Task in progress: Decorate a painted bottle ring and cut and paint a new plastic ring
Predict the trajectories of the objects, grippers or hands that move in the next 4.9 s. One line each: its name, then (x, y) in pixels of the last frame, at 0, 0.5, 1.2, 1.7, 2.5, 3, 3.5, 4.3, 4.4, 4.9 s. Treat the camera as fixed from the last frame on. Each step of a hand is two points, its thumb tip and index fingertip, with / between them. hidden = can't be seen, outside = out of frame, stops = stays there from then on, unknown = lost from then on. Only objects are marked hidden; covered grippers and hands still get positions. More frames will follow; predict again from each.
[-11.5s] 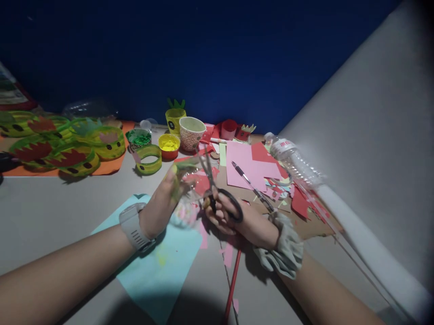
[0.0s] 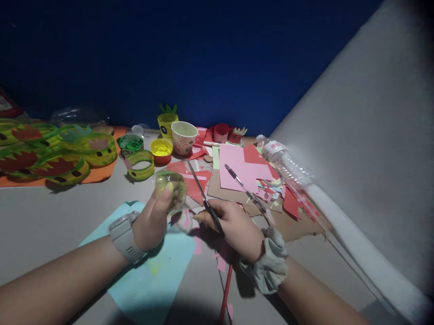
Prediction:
clear plastic bottle ring: (171, 192) (179, 189) (177, 189) (184, 191) (177, 198) (176, 190) (174, 186) (177, 191) (177, 190) (173, 192)
black-handled scissors: (205, 202) (208, 200) (207, 200) (211, 194) (206, 201) (210, 197) (212, 196) (206, 201) (206, 200) (209, 196)
left hand: (169, 183)/(182, 201) (170, 170)/(186, 190) (176, 174)/(179, 201) (174, 167)/(185, 186) (169, 174)/(181, 203) (160, 158)/(181, 184) (171, 173)/(182, 195) (162, 164)/(184, 197) (163, 163)/(181, 197) (152, 157)/(182, 188)
right hand: (194, 214)/(213, 224) (198, 219)/(208, 221) (196, 212)/(213, 221) (200, 210)/(208, 217) (198, 218)/(213, 221) (209, 207)/(218, 217) (207, 203)/(219, 217) (197, 215)/(211, 223) (196, 215)/(211, 222) (205, 205)/(216, 216)

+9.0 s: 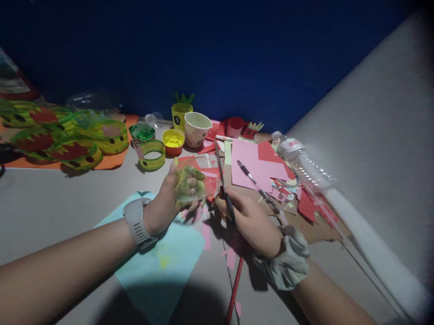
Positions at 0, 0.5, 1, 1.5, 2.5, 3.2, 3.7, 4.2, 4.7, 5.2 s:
clear plastic bottle ring: (193, 181) (196, 187) (189, 174) (196, 179) (190, 183) (184, 173) (189, 182) (199, 180) (196, 179) (198, 183)
left hand: (181, 153)/(200, 185) (180, 168)/(194, 197) (184, 168)/(195, 185) (192, 176)/(200, 188) (188, 165)/(195, 189) (187, 166)/(192, 184) (181, 163)/(192, 184) (187, 160)/(193, 193) (181, 161)/(200, 187) (200, 177)/(201, 198)
right hand: (215, 198)/(220, 211) (211, 211)/(220, 214) (222, 202)/(231, 210) (211, 209)/(232, 211) (218, 206)/(231, 211) (218, 202)/(231, 214) (214, 205)/(229, 213) (220, 203)/(228, 209) (219, 198)/(233, 209) (212, 205)/(220, 211)

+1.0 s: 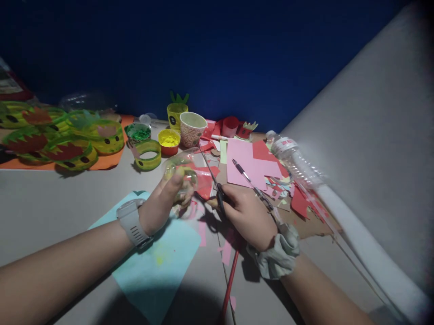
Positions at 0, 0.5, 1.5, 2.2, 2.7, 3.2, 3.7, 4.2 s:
clear plastic bottle ring: (184, 173) (191, 178) (186, 182) (179, 173) (184, 181) (194, 179) (190, 177) (193, 182)
left hand: (178, 167)/(191, 184) (187, 175)/(195, 187) (183, 165)/(190, 188) (181, 165)/(187, 183) (176, 162)/(187, 183) (182, 160)/(189, 192) (176, 160)/(195, 186) (194, 176)/(196, 197)
right hand: (217, 201)/(226, 208) (207, 208)/(227, 209) (214, 205)/(227, 209) (214, 200)/(226, 212) (210, 203)/(224, 211) (215, 201)/(223, 208) (215, 197)/(228, 207) (208, 204)/(216, 209)

